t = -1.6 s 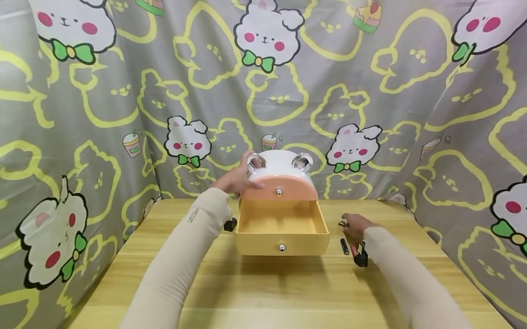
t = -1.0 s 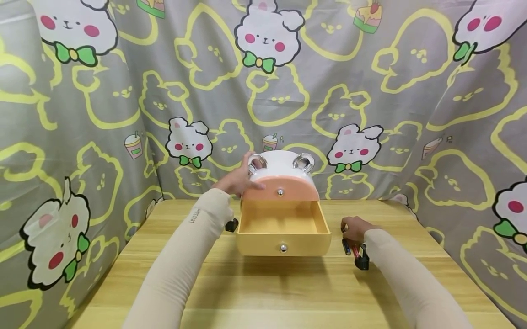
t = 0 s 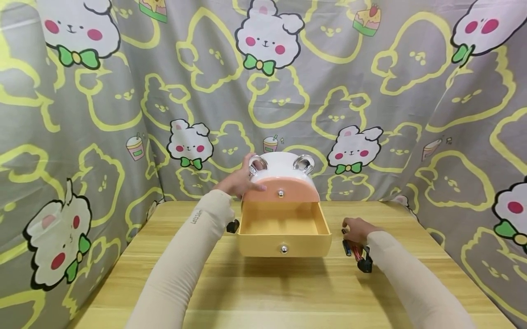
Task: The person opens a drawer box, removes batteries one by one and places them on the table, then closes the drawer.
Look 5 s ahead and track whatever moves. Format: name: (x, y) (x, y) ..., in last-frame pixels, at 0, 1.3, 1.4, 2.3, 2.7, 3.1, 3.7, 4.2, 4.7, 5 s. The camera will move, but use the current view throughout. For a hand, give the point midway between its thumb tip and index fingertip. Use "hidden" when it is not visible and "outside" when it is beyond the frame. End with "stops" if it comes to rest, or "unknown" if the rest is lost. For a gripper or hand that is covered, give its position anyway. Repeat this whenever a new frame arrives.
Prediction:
right hand: (346, 234) (344, 237) (344, 239) (338, 255) (334, 264) (333, 267) (325, 278) (320, 285) (306, 283) (297, 277)

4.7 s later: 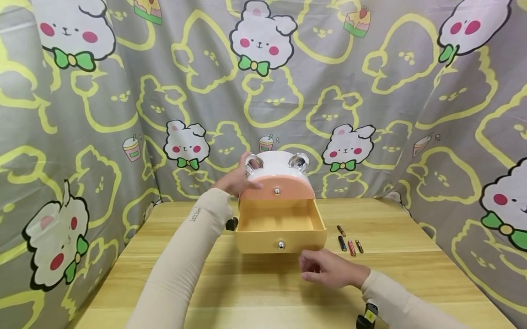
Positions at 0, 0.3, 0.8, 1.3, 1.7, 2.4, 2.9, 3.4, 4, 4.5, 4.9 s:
yellow drawer: (281, 231) (281, 231) (281, 231) (281, 231) (281, 231) (280, 228) (281, 227) (279, 224) (279, 220) (278, 217) (278, 214)
right hand: (303, 277) (293, 271) (281, 264) (276, 261) (276, 259) (276, 254) (276, 252) (275, 247) (274, 239) (274, 234) (273, 229)

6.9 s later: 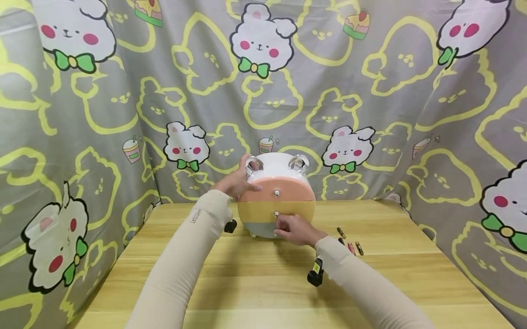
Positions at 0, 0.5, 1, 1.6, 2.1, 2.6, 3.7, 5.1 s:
gray-green drawer: (271, 230) (271, 230) (274, 230) (275, 231) (275, 231) (275, 231) (277, 237) (279, 245)
left hand: (255, 171) (256, 170) (256, 171) (256, 171) (256, 178) (261, 185) stops
right hand: (276, 234) (274, 240) (273, 240) (273, 239) (273, 240) (273, 241) (274, 254) (275, 271)

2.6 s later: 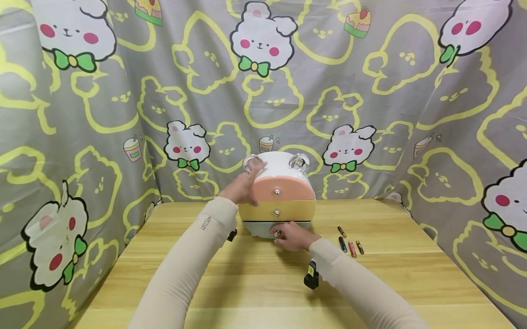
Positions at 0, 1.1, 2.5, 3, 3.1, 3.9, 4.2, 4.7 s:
gray-green drawer: (275, 230) (277, 236) (279, 244) (279, 245) (279, 246) (280, 249) stops
right hand: (273, 240) (274, 253) (275, 270) (276, 273) (276, 274) (277, 280) (278, 282) (278, 285)

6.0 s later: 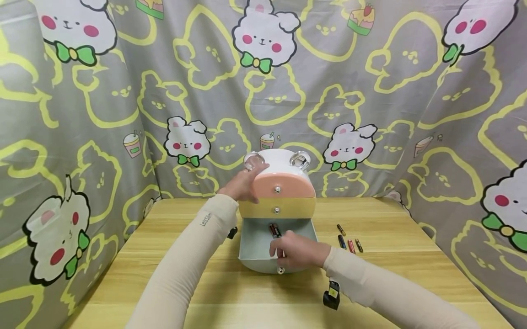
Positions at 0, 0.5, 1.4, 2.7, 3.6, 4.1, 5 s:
right hand: (274, 262) (272, 244) (271, 235) (277, 241) (286, 249) (286, 249) (287, 243)

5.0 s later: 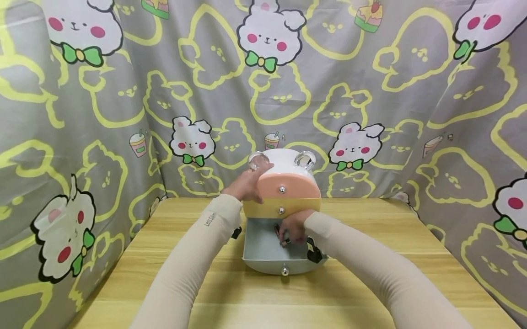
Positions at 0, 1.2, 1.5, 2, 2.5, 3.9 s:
black battery: (287, 238) (288, 231) (289, 231) (292, 229) (293, 229) (307, 224)
right hand: (292, 244) (288, 237) (291, 237) (295, 235) (298, 234) (308, 234)

